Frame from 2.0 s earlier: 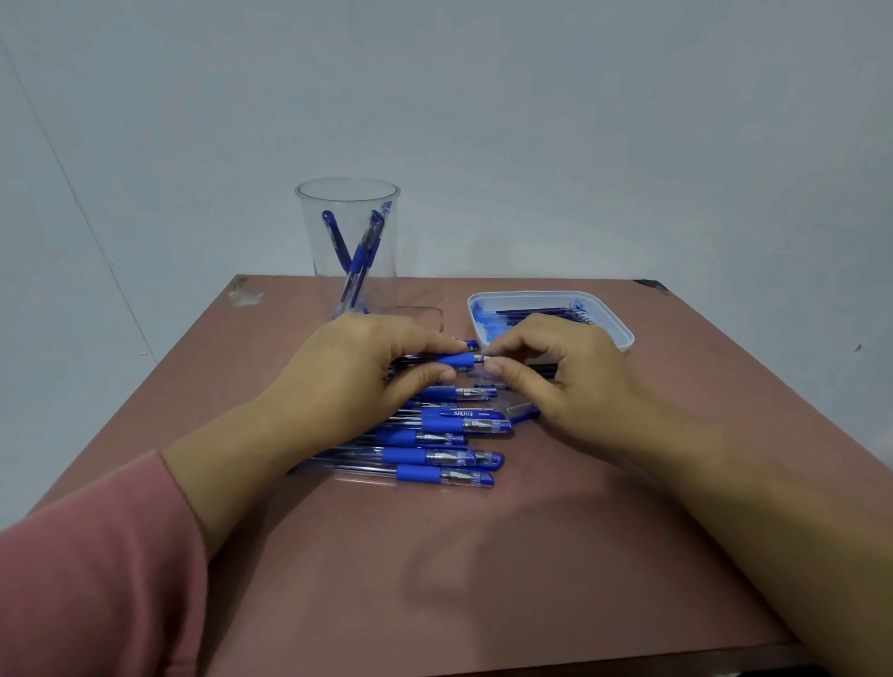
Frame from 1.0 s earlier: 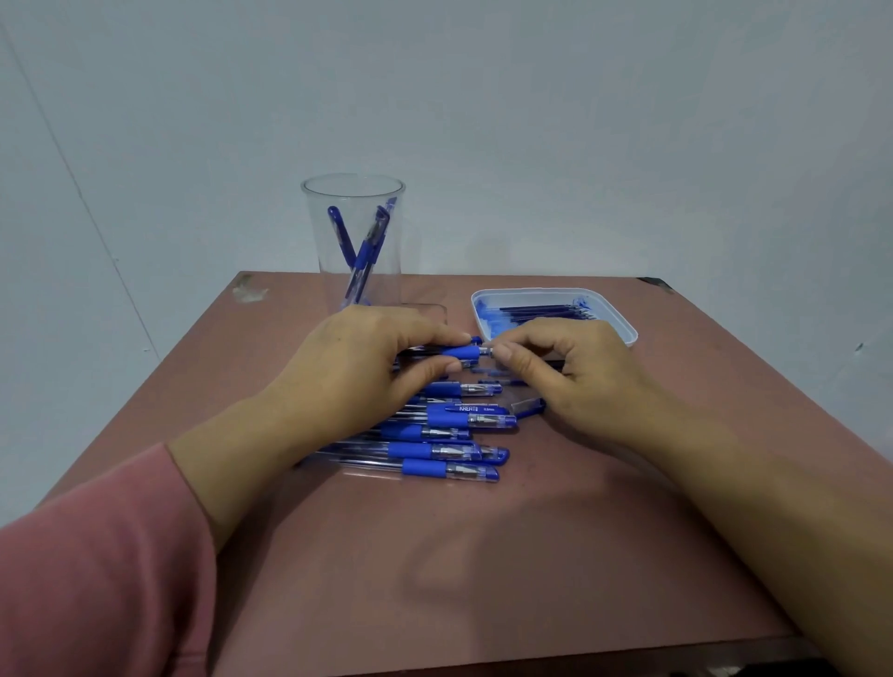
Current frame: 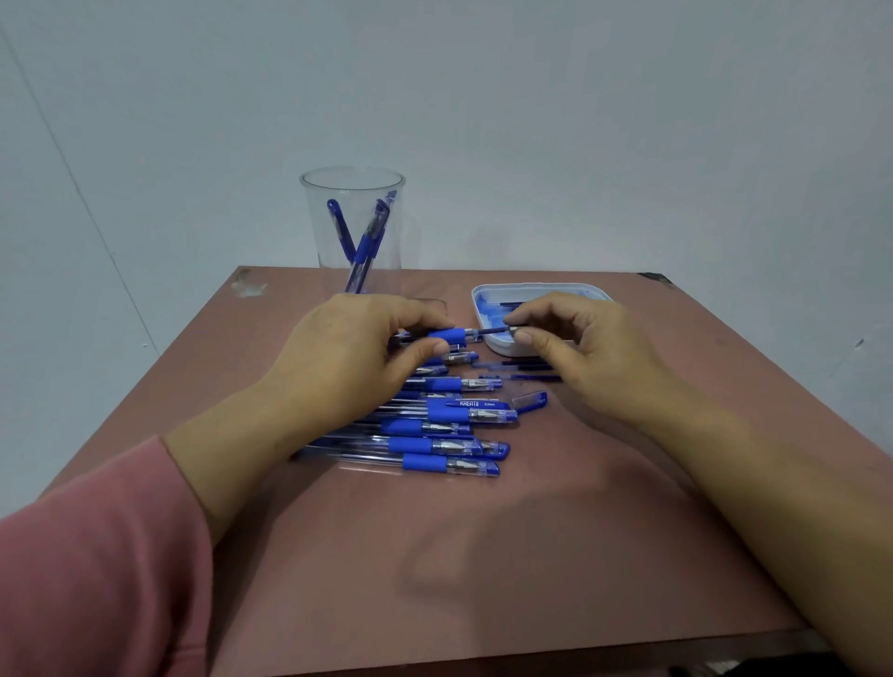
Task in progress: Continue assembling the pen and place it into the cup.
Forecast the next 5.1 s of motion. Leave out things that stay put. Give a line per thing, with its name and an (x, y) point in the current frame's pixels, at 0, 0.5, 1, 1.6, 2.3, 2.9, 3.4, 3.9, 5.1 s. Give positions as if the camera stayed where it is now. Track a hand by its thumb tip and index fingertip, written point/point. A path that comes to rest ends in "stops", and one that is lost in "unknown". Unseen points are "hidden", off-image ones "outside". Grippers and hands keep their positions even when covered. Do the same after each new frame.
silver pen tip cone: (515, 329) (503, 341) (526, 336) (517, 387) stops
thin blue ink refill: (491, 331) (491, 341) (499, 338) (495, 334) (524, 336) (520, 343) (554, 355) (542, 363) (542, 363)
left hand: (445, 342)/(459, 321) (449, 347)/(462, 329) (444, 346)/(458, 330) (442, 342)/(456, 321) (448, 349)/(462, 327) (451, 352)/(464, 329) (434, 341)/(444, 318) (436, 342)/(446, 319) (434, 335)/(443, 306)
right hand: (515, 333)/(505, 325) (500, 347)/(498, 334) (517, 334)/(511, 310) (518, 379)/(496, 361) (515, 340)/(501, 332) (504, 346)/(482, 332) (559, 351)/(545, 350) (560, 333)/(547, 319) (540, 311)/(536, 302)

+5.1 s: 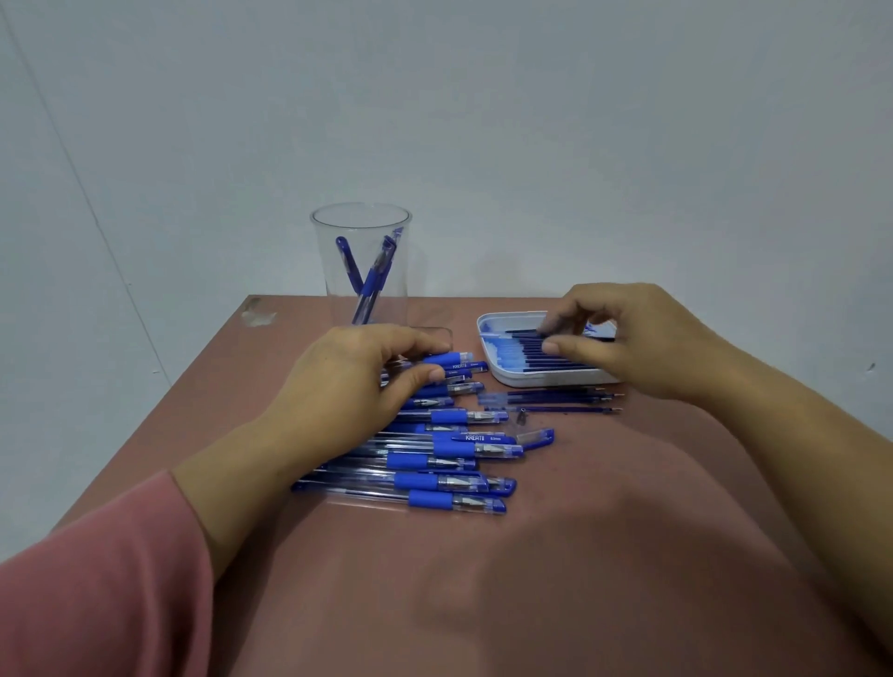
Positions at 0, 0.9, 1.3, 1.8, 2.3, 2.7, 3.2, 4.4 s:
blue-grip gel pen barrel: (428, 362) (424, 358) (441, 381) (435, 372) (439, 374) stops
silver pen tip cone: (522, 417) (522, 417) (522, 417) (522, 417) (522, 417) (521, 415) (523, 359) (500, 373)
thin blue ink refill: (565, 336) (526, 365) (520, 382) (531, 368) (500, 372) (501, 370) (502, 368) hidden
left hand: (440, 369)/(449, 339) (438, 364)/(449, 337) (455, 390)/(468, 362) (455, 380)/(467, 353) (460, 381)/(473, 356) stops
right hand: (545, 345)/(541, 336) (534, 376)/(532, 365) (506, 391)/(496, 370) (518, 381)/(509, 352) (508, 379)/(507, 369) (523, 403)/(502, 392) (523, 365)/(520, 358) (495, 383)/(489, 350)

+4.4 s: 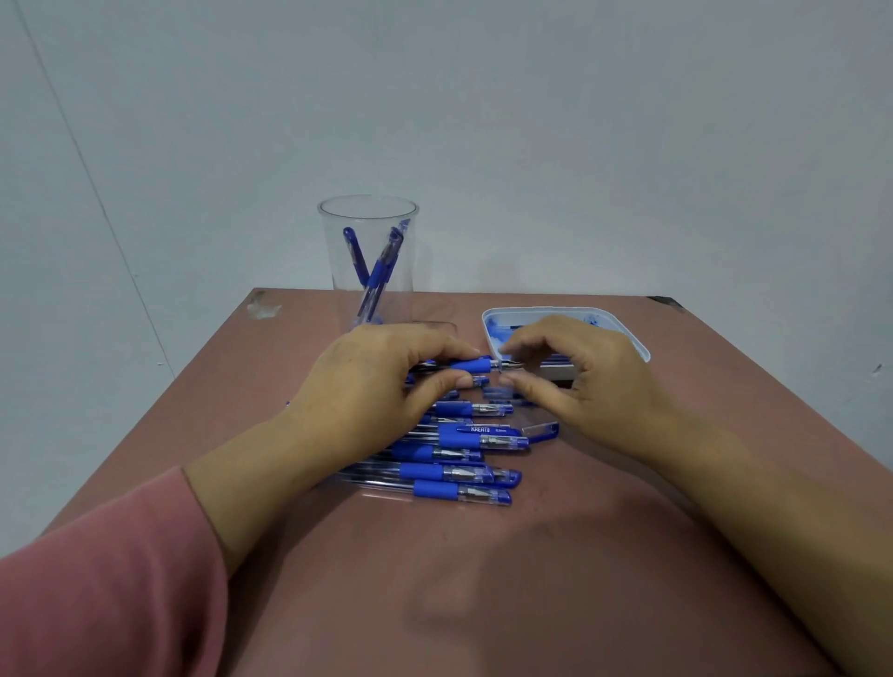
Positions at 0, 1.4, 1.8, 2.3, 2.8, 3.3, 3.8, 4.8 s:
blue-grip gel pen barrel: (449, 366) (448, 365) (448, 366) (451, 371) (451, 371) (453, 367) (453, 373) (465, 153)
silver pen tip cone: (507, 364) (501, 363) (501, 364) (504, 370) (504, 369) (504, 365) (496, 370) (531, 133)
clear pen cap with blue clip: (540, 431) (540, 431) (536, 430) (525, 378) (527, 366) (528, 363) (500, 370) (536, 133)
left hand: (469, 372)/(483, 349) (463, 374)/(478, 348) (464, 375)/(480, 347) (468, 381)/(482, 353) (468, 379)/(480, 352) (468, 375)/(481, 351) (469, 378)/(477, 359) (453, 466)/(412, 368)
right hand: (501, 375)/(496, 342) (517, 385)/(514, 356) (534, 434)/(528, 420) (529, 378)/(524, 369) (537, 362)/(531, 350) (526, 365)/(521, 355) (502, 370)/(496, 357) (526, 129)/(550, 107)

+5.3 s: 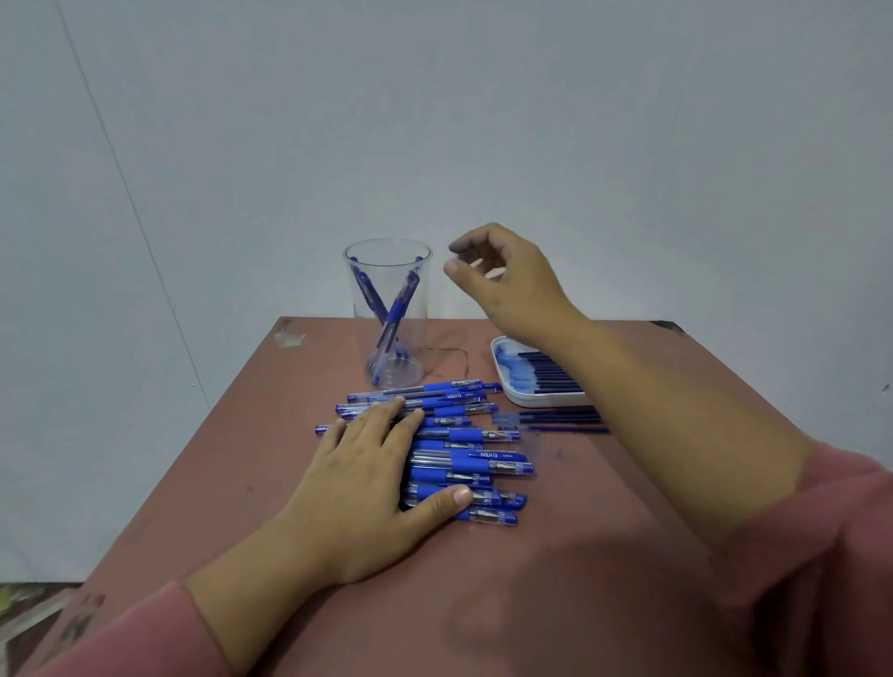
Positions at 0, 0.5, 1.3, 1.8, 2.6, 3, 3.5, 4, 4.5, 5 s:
blue-grip gel pen barrel: (421, 399) (426, 401) (465, 398) (458, 394) (437, 392) (450, 400) (461, 408) (458, 403) (455, 399) (455, 396)
clear pen cap with blue clip: (472, 395) (480, 394) (517, 393) (504, 391) (544, 425) (540, 452) stops
silver pen tip cone: hidden hidden (507, 395) (494, 391) (476, 387) (490, 397) (500, 405) (496, 402) (499, 395) (495, 392)
left hand: (461, 489)/(428, 393) (464, 489)/(427, 395) (477, 403)/(481, 385) (488, 398)/(484, 381) (438, 401)/(461, 370) (456, 409)/(469, 382) (473, 414)/(485, 386) (466, 407)/(479, 383) (466, 402)/(478, 378) (468, 399)/(478, 375)
right hand: (448, 262)/(452, 252) (463, 401)/(448, 383) (512, 403)/(504, 385) (505, 385)/(497, 375) (550, 428)/(549, 419) (542, 466)/(539, 447) (501, 400)/(492, 402) (498, 407)/(495, 400) (496, 404)/(491, 385) (500, 390)/(494, 388)

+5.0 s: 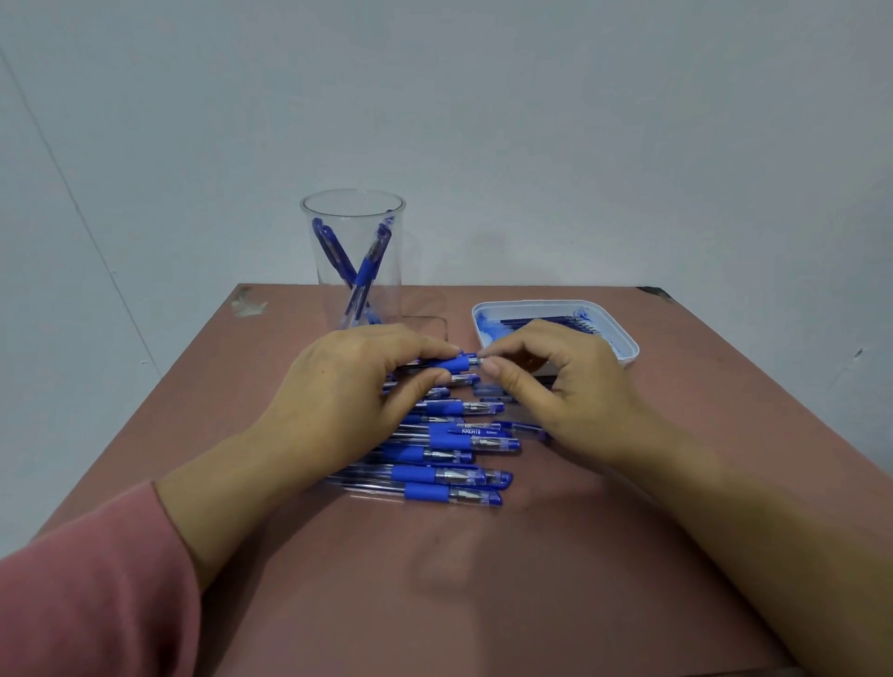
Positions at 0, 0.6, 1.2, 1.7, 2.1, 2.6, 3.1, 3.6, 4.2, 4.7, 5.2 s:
silver pen tip cone: (479, 360) (516, 350) (518, 409) stops
thin blue ink refill: hidden (481, 357) (482, 366) (487, 368) (506, 371) (533, 360) (534, 388) stops
thin blue ink refill: hidden hidden hidden hidden hidden hidden hidden hidden (554, 339) (546, 310) (528, 358)
left hand: (447, 369)/(458, 342) (440, 363)/(451, 335) (438, 373)/(449, 345) (444, 376)/(455, 351) (447, 376)/(456, 351) (433, 371)/(444, 343) (430, 368)/(443, 338) stops
right hand: (483, 358)/(477, 357) (513, 355)/(507, 348) (525, 399)/(500, 394) (502, 372)/(487, 363) (507, 373)/(486, 364) (536, 360)/(517, 350) (539, 390)/(522, 380) (559, 344)/(549, 331) (547, 346)/(535, 329) (534, 320)/(525, 303) (520, 368)/(518, 357)

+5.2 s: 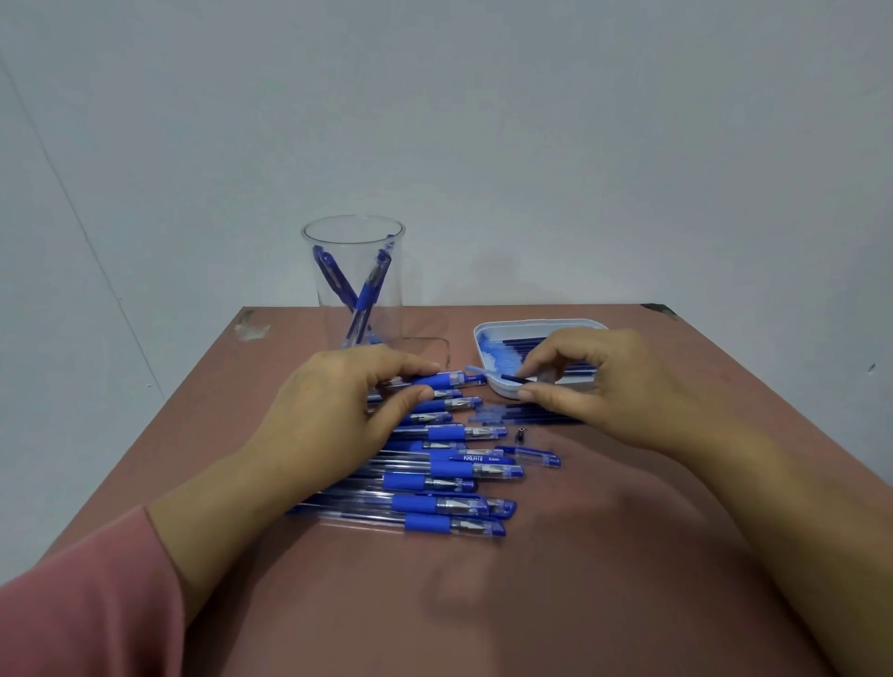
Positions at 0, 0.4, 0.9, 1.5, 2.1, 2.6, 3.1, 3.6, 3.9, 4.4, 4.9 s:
blue-grip gel pen barrel: (419, 382) (417, 376) (434, 401) (428, 389) (431, 392) stops
silver pen tip cone: (519, 436) (519, 436) (519, 436) (519, 436) (519, 436) (516, 417) (501, 384) (481, 390) stops
thin blue ink refill: (530, 382) (525, 389) (520, 397) (521, 382) (485, 388) (479, 384) (482, 386) hidden hidden hidden hidden
left hand: (430, 390)/(441, 358) (426, 385)/(439, 357) (445, 402)/(454, 380) (437, 396)/(450, 366) (440, 401)/(452, 369) (437, 396)/(450, 366) (440, 398)/(452, 368) stops
right hand: (522, 393)/(520, 382) (518, 399)/(518, 385) (500, 398)/(488, 386) (505, 398)/(496, 365) (497, 395)/(477, 378) (514, 422)/(509, 419) (502, 392)/(503, 380) (482, 394)/(474, 386) stops

